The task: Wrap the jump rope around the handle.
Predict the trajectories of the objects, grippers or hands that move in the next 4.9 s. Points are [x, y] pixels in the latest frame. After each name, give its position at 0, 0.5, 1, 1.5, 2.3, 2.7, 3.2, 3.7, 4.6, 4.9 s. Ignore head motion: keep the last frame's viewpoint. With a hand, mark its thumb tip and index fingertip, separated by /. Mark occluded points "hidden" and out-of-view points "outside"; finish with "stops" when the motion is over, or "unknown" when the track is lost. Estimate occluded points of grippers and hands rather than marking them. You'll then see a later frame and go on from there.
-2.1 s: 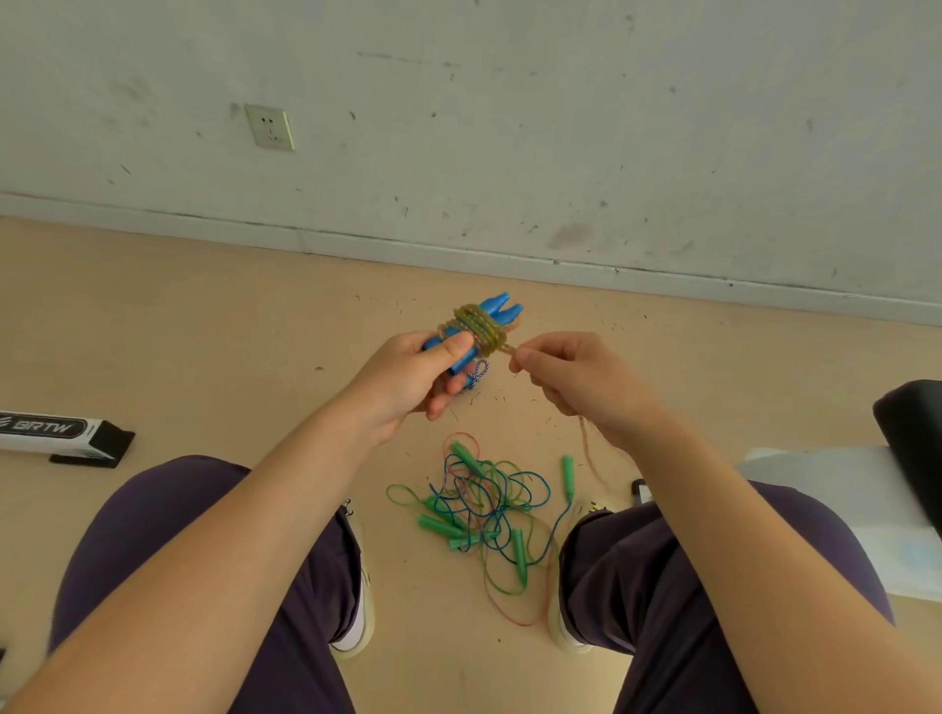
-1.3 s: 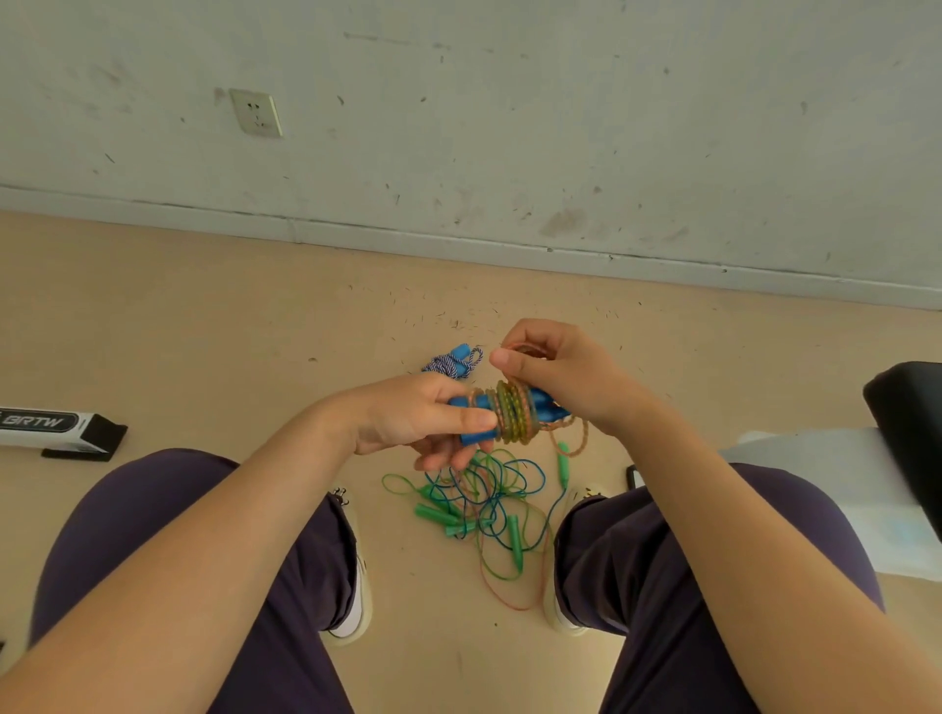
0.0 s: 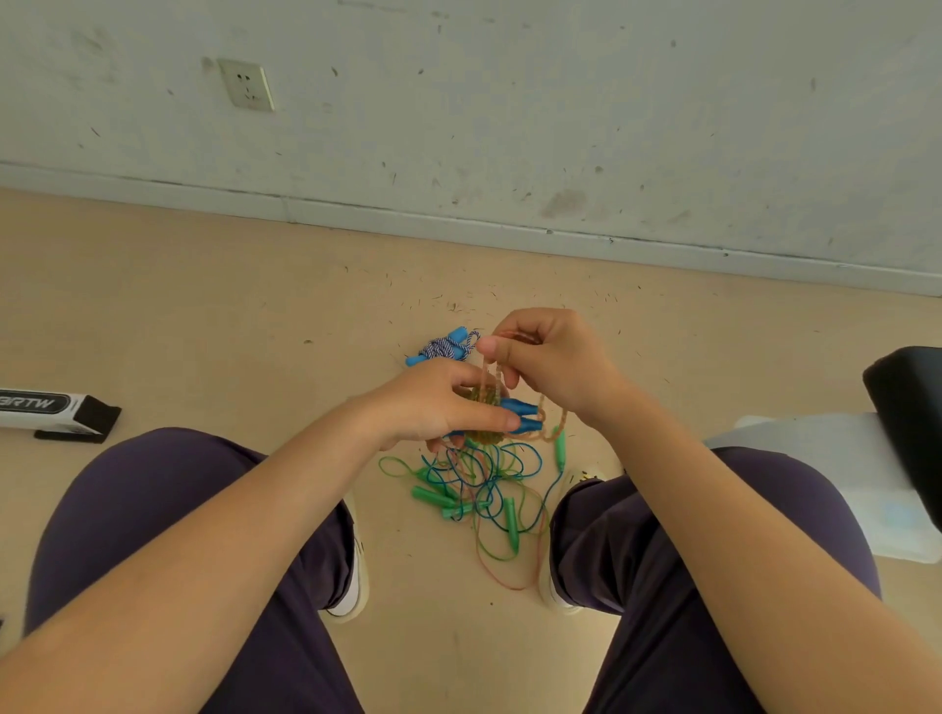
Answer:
blue-handled jump rope with yellow-brown cord: [486, 411] [465, 367] [467, 352] [438, 327] [444, 339] [456, 367] [469, 390] [456, 375] [437, 332] [442, 328]
left hand: [517, 416]/[511, 392] [496, 388]/[492, 357] [497, 363]/[503, 295] [442, 300]/[441, 297] [467, 338]/[450, 304] [481, 392]/[484, 349] [484, 415]/[501, 376] [492, 378]/[483, 355] [457, 310]/[451, 303] [467, 329]/[452, 303]
right hand: [479, 341]/[488, 355] [486, 325]/[489, 329] [503, 331]/[500, 328] [486, 338]/[470, 336] [476, 351]/[488, 373] [477, 372]/[487, 383] [471, 366]/[503, 361] [511, 299]/[538, 331] [494, 328]/[505, 382] [490, 335]/[508, 374]

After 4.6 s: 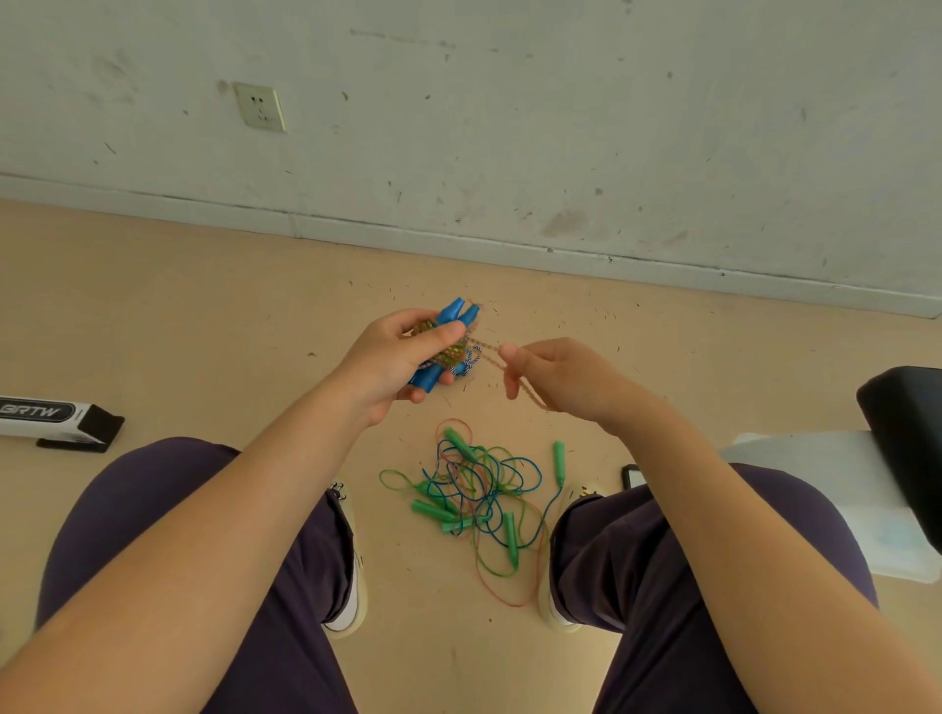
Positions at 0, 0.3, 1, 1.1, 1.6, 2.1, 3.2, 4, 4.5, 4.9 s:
blue-handled jump rope with yellow-brown cord: [443, 346] [447, 342] [472, 413] [470, 412] [468, 403] [468, 397] [472, 390] [477, 379] [470, 365] [465, 369]
left hand: [463, 325]/[457, 319] [472, 343]/[457, 318] [489, 425]/[493, 406] [504, 414]/[499, 404] [497, 383]/[500, 385] [500, 378]/[500, 384] [500, 402]/[497, 390] [507, 381]/[505, 354] [488, 347]/[496, 337] [482, 336]/[490, 335]
right hand: [498, 343]/[508, 395] [494, 350]/[511, 387] [469, 381]/[503, 388] [469, 377]/[510, 389] [506, 371]/[508, 365] [515, 376]/[513, 375] [501, 374]/[508, 376] [510, 363]/[512, 361] [516, 362]/[499, 350] [504, 355]/[511, 342]

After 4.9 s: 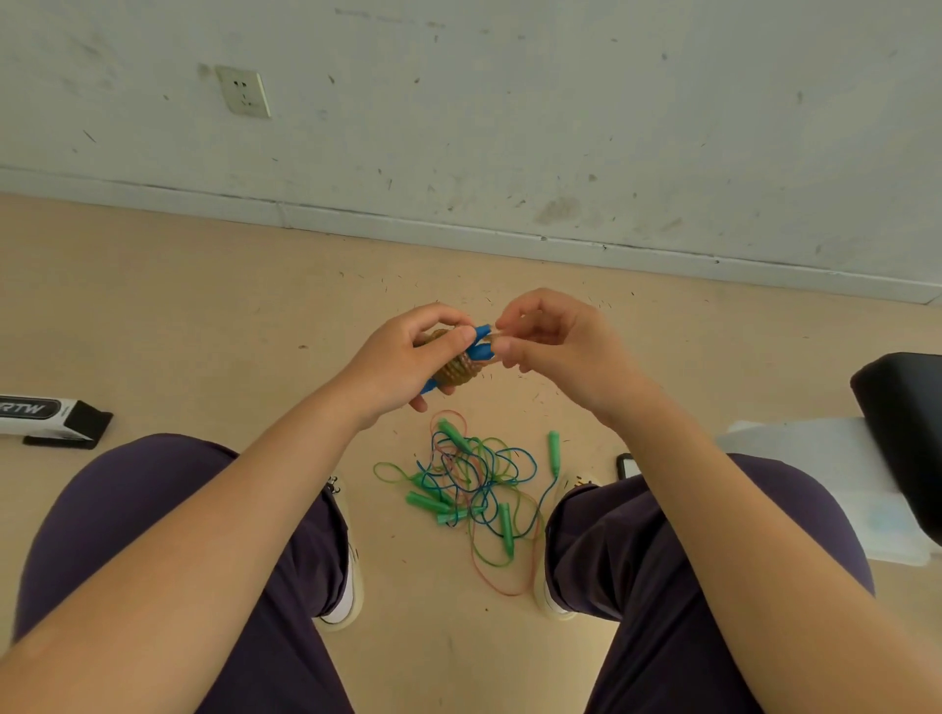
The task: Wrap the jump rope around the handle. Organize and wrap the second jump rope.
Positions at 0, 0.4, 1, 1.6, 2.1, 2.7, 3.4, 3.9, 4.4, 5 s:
blue-handled jump rope with yellow-brown cord: [456, 361] [455, 367] [451, 368] [466, 373] [455, 255] [438, 330] [452, 367] stops
green-handled jump rope with pink cord: [464, 470] [464, 470] [464, 470] [464, 470] [464, 470] [464, 470] [454, 468] [474, 395] [477, 377] [466, 403]
tangle of blue and green jump ropes with green handles: [467, 487] [467, 487] [467, 487] [467, 487] [467, 487] [467, 487] [459, 496] [469, 423] [473, 446] [471, 476]
left hand: [472, 327]/[481, 325] [496, 358]/[488, 349] [482, 345]/[485, 342] [496, 352]/[499, 358] [479, 268]/[466, 273] [446, 368]/[430, 367] [451, 436]/[448, 442] [479, 368]/[483, 374] [465, 306]/[472, 304] [476, 359]/[484, 364]
right hand: [496, 346]/[503, 333] [497, 341]/[502, 342] [504, 318]/[500, 323] [520, 311]/[528, 322] [493, 240]/[499, 251] [459, 361]/[468, 366] [452, 440]/[456, 441] [470, 382]/[479, 392] [517, 363]/[499, 334] [501, 365]/[512, 370]

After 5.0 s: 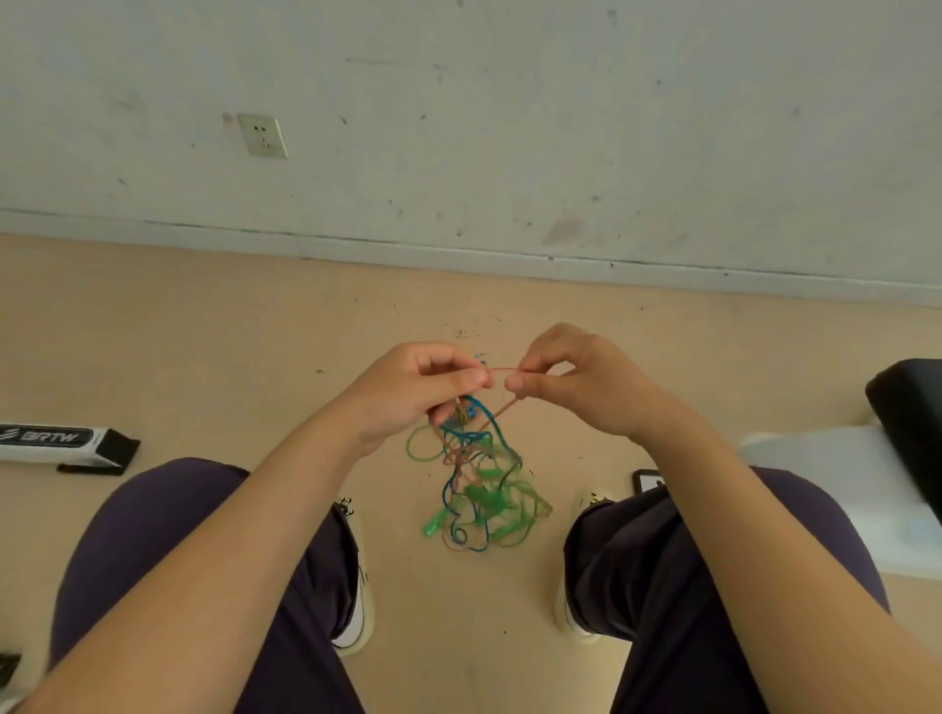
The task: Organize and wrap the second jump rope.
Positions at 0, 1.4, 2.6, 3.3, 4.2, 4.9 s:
green-handled jump rope with pink cord: [474, 420] [473, 413] [478, 415] [479, 400] [484, 402] [487, 387]
tangle of blue and green jump ropes with green handles: [478, 490] [464, 530] [449, 514] [441, 487] [430, 497] [431, 492]
left hand: [481, 377]/[490, 382] [476, 397]/[479, 415] [490, 417]/[495, 425] [470, 412]/[471, 422] [461, 431]/[456, 449] [466, 395]/[472, 391]
right hand: [506, 382]/[516, 387] [481, 410]/[496, 416] [496, 373]/[509, 396] [534, 342]/[530, 388] [514, 363]/[529, 383] [508, 378]/[521, 400]

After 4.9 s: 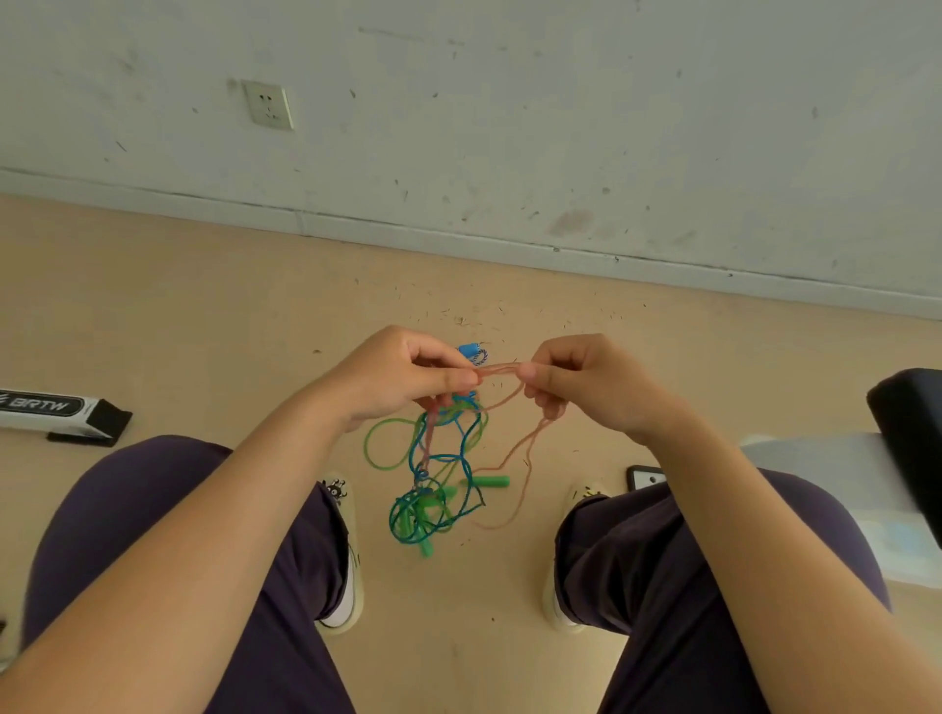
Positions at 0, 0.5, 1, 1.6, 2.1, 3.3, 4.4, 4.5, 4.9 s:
green-handled jump rope with pink cord: [493, 375] [505, 380] [493, 384] [494, 403] [491, 419] [491, 387] [442, 391] [444, 390] [455, 396]
tangle of blue and green jump ropes with green handles: [433, 478] [437, 470] [441, 478] [444, 476] [447, 480] [420, 466] [437, 535] stops
left hand: [472, 382]/[478, 379] [478, 372]/[470, 373] [487, 395]/[476, 398] [463, 396]/[448, 399] [475, 382]/[459, 389] [466, 372]/[480, 377] [490, 395]/[477, 403] [475, 406]/[473, 400] [496, 365]/[472, 401]
right hand: [515, 368]/[528, 390] [524, 361]/[527, 372] [516, 350]/[523, 363] [524, 381]/[537, 404] [502, 382]/[518, 408] [517, 362]/[524, 381] [510, 357]/[510, 373] [523, 353]/[523, 367] [514, 348]/[507, 378]

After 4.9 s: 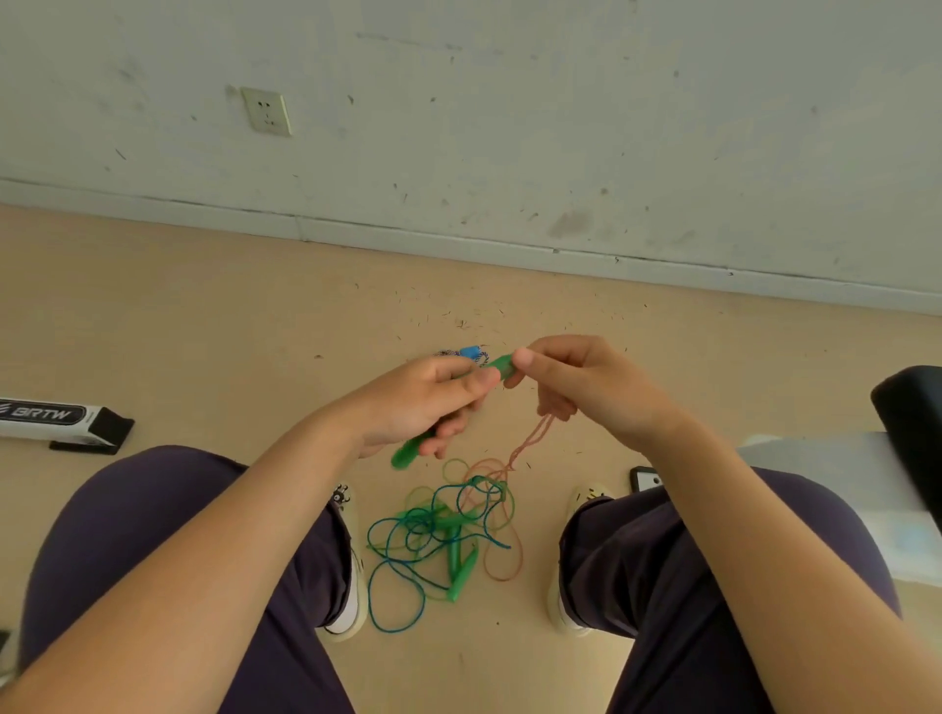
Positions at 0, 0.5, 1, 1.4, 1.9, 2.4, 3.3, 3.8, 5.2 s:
green-handled jump rope with pink cord: [456, 400] [444, 395] [466, 390] [464, 429] [456, 418] [471, 392] [412, 365] [466, 386] [468, 391]
left hand: [498, 369]/[474, 405] [479, 359]/[463, 389] [474, 415]/[488, 376] [490, 441]/[489, 432] [494, 428]/[497, 414] [527, 411]/[521, 402] [459, 323]/[460, 350] [515, 384]/[503, 392] [521, 403]/[508, 395]
right hand: [515, 351]/[509, 381] [559, 330]/[552, 345] [512, 384]/[513, 374] [501, 397]/[499, 382] [501, 395]/[499, 381] [524, 331]/[512, 346] [533, 335]/[517, 348] [551, 306]/[533, 309] [515, 325]/[516, 338]

